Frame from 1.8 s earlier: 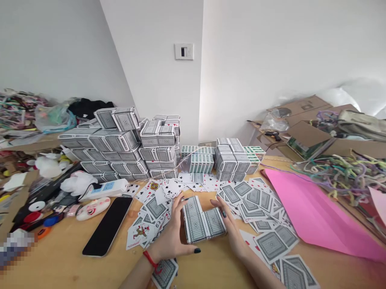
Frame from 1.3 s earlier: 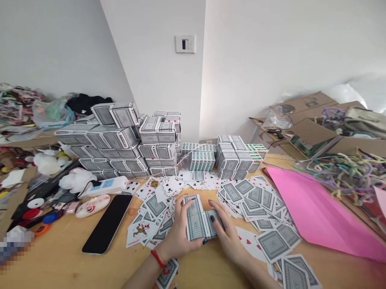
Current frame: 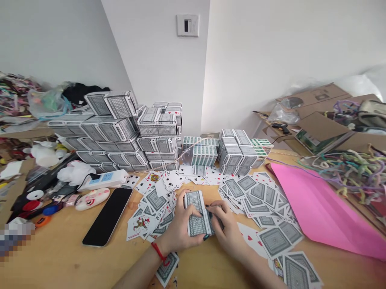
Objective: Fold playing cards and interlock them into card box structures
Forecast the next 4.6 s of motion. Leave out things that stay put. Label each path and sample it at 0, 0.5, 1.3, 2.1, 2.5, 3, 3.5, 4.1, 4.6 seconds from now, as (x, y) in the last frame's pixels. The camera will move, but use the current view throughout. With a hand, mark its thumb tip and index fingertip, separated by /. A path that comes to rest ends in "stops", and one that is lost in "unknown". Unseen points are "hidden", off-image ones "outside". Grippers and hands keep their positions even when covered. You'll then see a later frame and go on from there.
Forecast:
L-shaped playing card box: (200, 216) (200, 216) (202, 217) (203, 215) (203, 216) (204, 214) (196, 206) (204, 230) (202, 228)
left hand: (201, 237)/(199, 217) (203, 242)/(198, 216) (201, 238)/(197, 216) (203, 242)/(196, 206) (204, 242)/(193, 198) (204, 239)/(201, 209) (195, 222)/(193, 202) (173, 205)/(177, 203) (185, 213)/(188, 196)
right hand: (215, 217)/(206, 213) (213, 222)/(207, 222) (216, 219)/(213, 220) (217, 218)/(214, 209) (217, 217)/(212, 210) (229, 211)/(223, 201) (232, 211)/(223, 194) (237, 204)/(225, 200) (216, 252)/(221, 203)

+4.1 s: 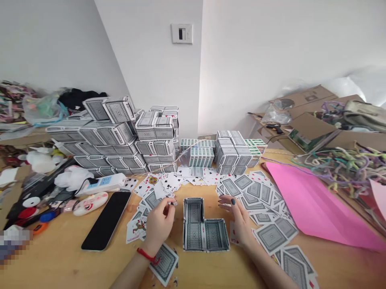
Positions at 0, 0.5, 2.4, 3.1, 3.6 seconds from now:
L-shaped playing card box: (203, 230) (201, 228) (207, 205) (212, 201) (211, 204)
left hand: (172, 206)/(176, 204) (184, 213)/(187, 197) (194, 193)/(202, 195) (191, 184)/(199, 179) (199, 186)/(203, 189)
right hand: (234, 202)/(222, 199) (215, 250)/(218, 202) (224, 207)/(219, 192) (231, 205)/(224, 196) (228, 208)/(224, 189)

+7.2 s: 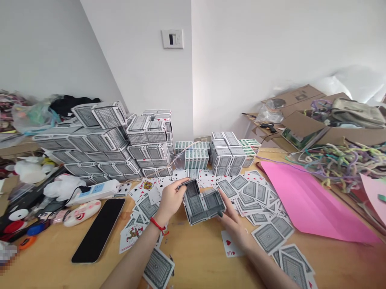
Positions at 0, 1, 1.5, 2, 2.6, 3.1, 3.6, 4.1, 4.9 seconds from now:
L-shaped playing card box: (202, 203) (198, 206) (202, 198) (201, 201) (195, 192) (196, 197) (195, 198) stops
left hand: (184, 186)/(190, 180) (180, 218)/(186, 204) (192, 215)/(196, 192) (207, 212)/(206, 184) (195, 202)/(192, 175) (198, 205)/(192, 177) (197, 206)/(192, 179) (198, 211)/(195, 182) (198, 208)/(194, 182)
right hand: (221, 213)/(219, 191) (210, 226)/(220, 192) (214, 215)/(215, 195) (213, 215)/(209, 205) (209, 188)/(209, 192) (207, 179)/(199, 185) (206, 178)/(194, 184) (209, 178)/(204, 187) (206, 178)/(203, 188)

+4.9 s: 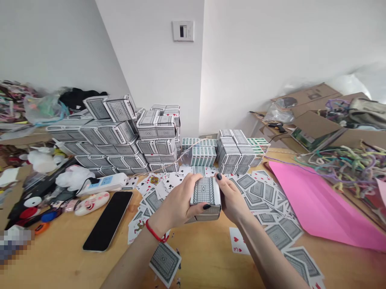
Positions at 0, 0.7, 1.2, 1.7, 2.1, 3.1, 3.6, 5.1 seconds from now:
L-shaped playing card box: (206, 197) (208, 196) (207, 199) (206, 200) (203, 187) (200, 166) (192, 173) (203, 198)
left hand: (209, 205)/(204, 179) (210, 211)/(205, 181) (211, 217)/(206, 182) (210, 211)/(206, 182) (208, 198)/(201, 173) unknown
right hand: (218, 175)/(214, 185) (221, 183)/(224, 190) (221, 185)/(225, 194) (217, 183)/(223, 192) (215, 176)/(209, 172) (212, 194)/(230, 166) (218, 193)/(232, 158) (215, 194)/(202, 175)

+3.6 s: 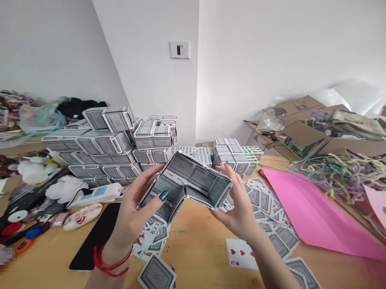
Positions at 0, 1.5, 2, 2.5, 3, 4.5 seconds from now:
L-shaped playing card box: (187, 183) (198, 207) (198, 207) (199, 210) (199, 213) (199, 215)
left hand: (162, 190)/(161, 168) (190, 203)/(198, 184) (189, 208)/(197, 187) (188, 210)/(199, 194) (189, 210)/(199, 199) (188, 211)/(198, 202)
right hand: (213, 202)/(225, 168) (211, 203)/(198, 184) (210, 207)/(197, 190) (208, 205)/(196, 195) (202, 203)/(195, 198) (208, 205)/(198, 199)

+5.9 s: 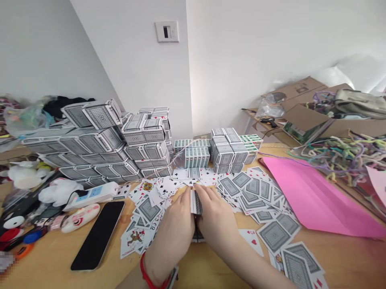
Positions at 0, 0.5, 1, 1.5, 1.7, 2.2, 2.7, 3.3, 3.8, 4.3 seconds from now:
L-shaped playing card box: (196, 212) (195, 211) (196, 212) (197, 210) (197, 216) (206, 218) (203, 214) stops
left hand: (186, 208)/(196, 194) (186, 207)/(195, 190) (185, 209)/(193, 190) (191, 212)/(197, 186) (182, 203)/(190, 180) (185, 194)/(191, 187) (188, 195)/(196, 188) (189, 195)/(200, 189) (185, 195)/(195, 188) (190, 189)/(198, 191)
right hand: (207, 205)/(194, 192) (208, 202)/(195, 198) (204, 204)/(193, 198) (206, 209)/(191, 191) (202, 210)/(202, 175) (218, 184)/(213, 176) (210, 206)/(208, 206) (209, 205)/(209, 207) (222, 181)/(216, 184) (216, 194)/(209, 194)

